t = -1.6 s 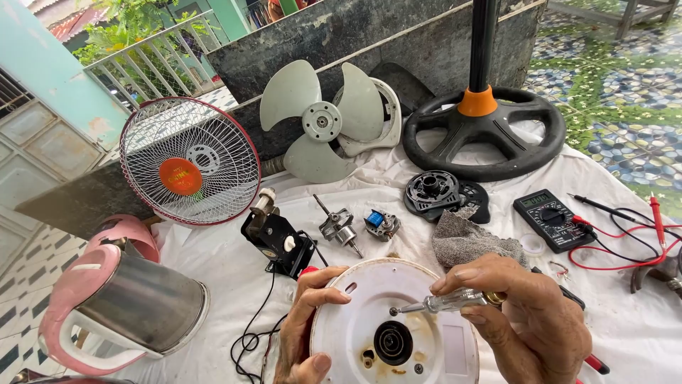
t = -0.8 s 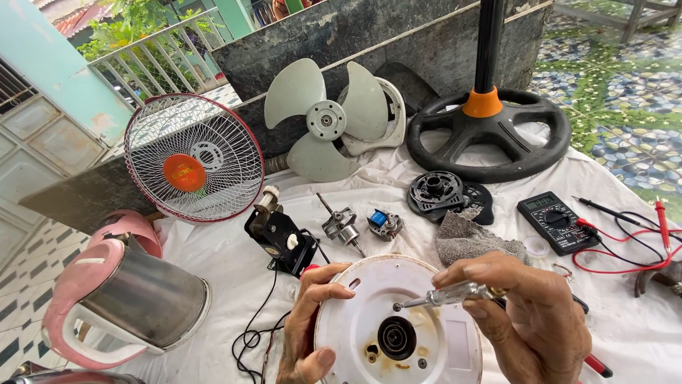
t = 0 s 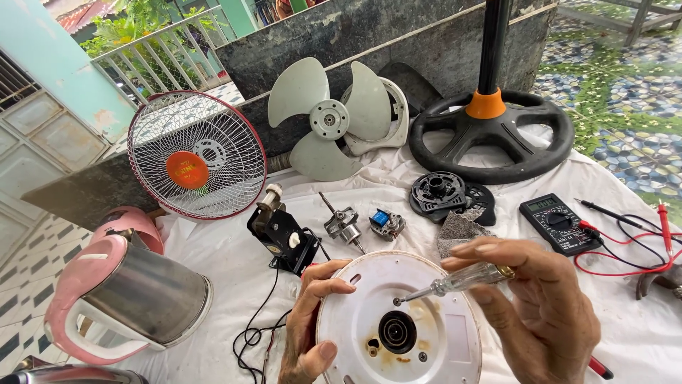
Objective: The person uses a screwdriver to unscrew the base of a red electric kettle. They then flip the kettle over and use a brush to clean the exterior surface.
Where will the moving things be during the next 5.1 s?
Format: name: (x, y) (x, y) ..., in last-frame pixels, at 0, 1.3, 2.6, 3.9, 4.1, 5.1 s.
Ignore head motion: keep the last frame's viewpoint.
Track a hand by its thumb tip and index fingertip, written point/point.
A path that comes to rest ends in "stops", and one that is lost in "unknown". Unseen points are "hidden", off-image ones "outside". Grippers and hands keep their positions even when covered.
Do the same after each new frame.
clear-handled tester screwdriver: (456, 284) (452, 278) (453, 282) (457, 292) (459, 292) (474, 291)
left hand: (333, 345)/(352, 292) (338, 347)/(357, 293) (335, 344)/(352, 290) (343, 351)/(362, 292) stops
right hand: (473, 293)/(492, 258) (459, 293)/(500, 253) (470, 291)/(491, 261) (498, 302)/(485, 264) (502, 295)/(487, 273) (504, 295)/(508, 257)

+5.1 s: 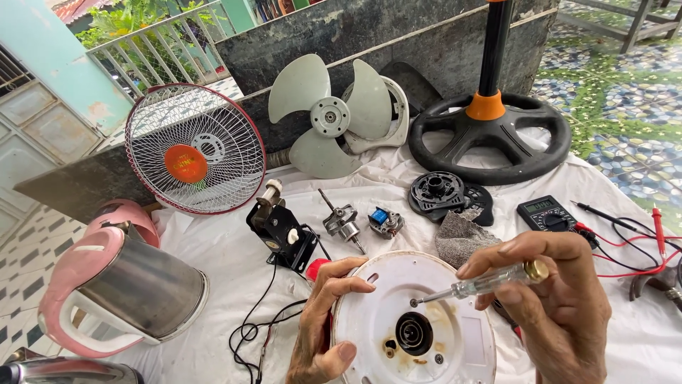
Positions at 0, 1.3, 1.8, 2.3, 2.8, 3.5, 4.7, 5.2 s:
red electric kettle with white base: (412, 324) (411, 316) (403, 312) (396, 309) (395, 309) (392, 306) stops
clear-handled tester screwdriver: (480, 286) (463, 281) (481, 282) (471, 311) (465, 317) (455, 337) (451, 333) (448, 332)
left hand: (351, 346)/(370, 289) (352, 339)/(369, 284) (339, 332)/(357, 282) (332, 327)/(351, 278) (331, 330)/(349, 278) (329, 325)/(347, 277) stops
right hand: (511, 290)/(514, 254) (450, 288)/(494, 253) (508, 293)/(533, 248) (477, 314)/(484, 271) (474, 327)/(476, 290) (486, 350)/(476, 327) (488, 348)/(477, 330) (498, 347)/(477, 336)

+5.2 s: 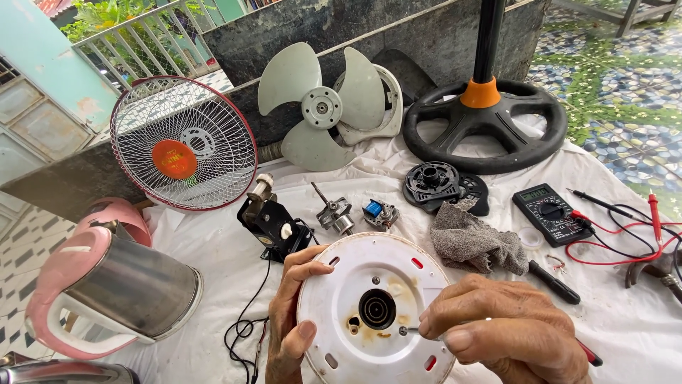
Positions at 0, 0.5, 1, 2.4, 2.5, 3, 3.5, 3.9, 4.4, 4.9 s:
red electric kettle with white base: (377, 302) (377, 302) (378, 303) (380, 304) (380, 305) (381, 306) (385, 306) (392, 314) stops
clear-handled tester screwdriver: (430, 332) (430, 332) (441, 323) (440, 262) (439, 263) (434, 273) (436, 276) (451, 272) stops
left hand: (310, 325)/(331, 272) (310, 323)/(331, 272) (312, 324)/(333, 273) (314, 327)/(335, 274) (314, 325)/(335, 274) (315, 327)/(337, 275) (320, 329)/(340, 275) (329, 339)/(351, 280) stops
right hand: (482, 347)/(461, 335) (473, 349)/(452, 333) (448, 333)/(452, 305) (451, 263)/(473, 236) (450, 267)/(470, 239) (447, 282)/(473, 250) (436, 289)/(461, 257) (447, 276)/(493, 239) (467, 283)/(493, 252) (462, 281)/(496, 242)

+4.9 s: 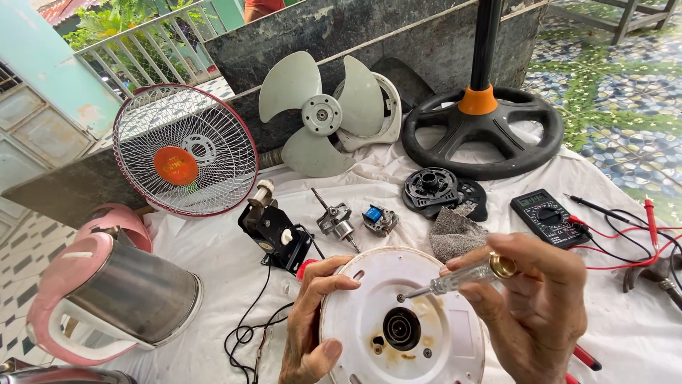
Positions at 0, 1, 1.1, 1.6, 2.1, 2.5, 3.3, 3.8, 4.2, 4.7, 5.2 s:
clear-handled tester screwdriver: (456, 281) (456, 280) (456, 280) (454, 288) (459, 272) (469, 265) (455, 282) (451, 287) (449, 290) stops
right hand: (468, 291)/(501, 252) (485, 295)/(485, 249) (492, 296)/(483, 258) (464, 297)/(492, 272) (471, 266)/(507, 241) (489, 257)/(517, 237) (478, 294)/(487, 263) (476, 296)/(482, 268) (472, 302)/(475, 272) (474, 303)/(478, 275) (470, 304)/(471, 276)

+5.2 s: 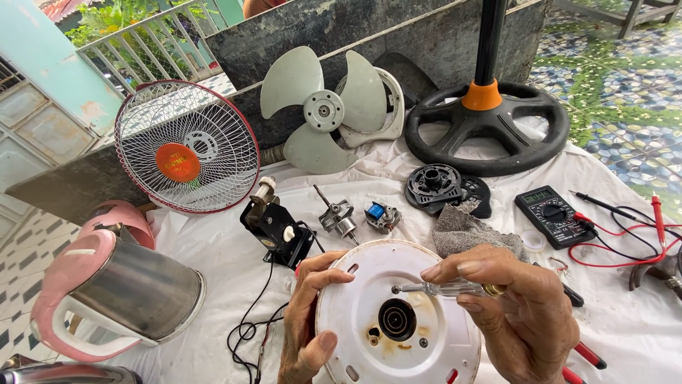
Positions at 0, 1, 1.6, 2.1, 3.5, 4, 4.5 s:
red electric kettle with white base: (396, 311) (396, 311) (395, 312) (395, 319) (368, 309) (367, 295) (375, 300)
clear-handled tester screwdriver: (449, 288) (450, 287) (448, 288) (448, 279) hidden hidden (464, 258)
left hand: (333, 334)/(350, 280) (333, 333)/(351, 278) (333, 334)/(351, 279) (340, 349)/(359, 285) (330, 360)/(345, 290) (340, 349)/(354, 285) (317, 353)/(337, 279)
right hand: (472, 301)/(473, 273) (479, 299)/(486, 270) (467, 299)/(477, 271) (463, 291)/(513, 260) unknown

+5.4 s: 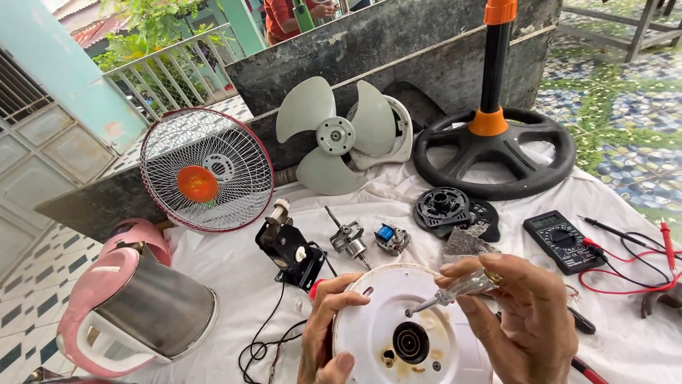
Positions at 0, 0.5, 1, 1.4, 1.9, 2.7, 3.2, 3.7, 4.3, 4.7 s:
right hand: (463, 301)/(487, 263) (466, 301)/(493, 265) (463, 298)/(500, 259) (460, 300)/(509, 268) (458, 299)/(495, 262) (466, 295)/(497, 266) (466, 295)/(505, 268) (464, 300)/(506, 275) (472, 291)/(502, 270) (471, 297)/(494, 263)

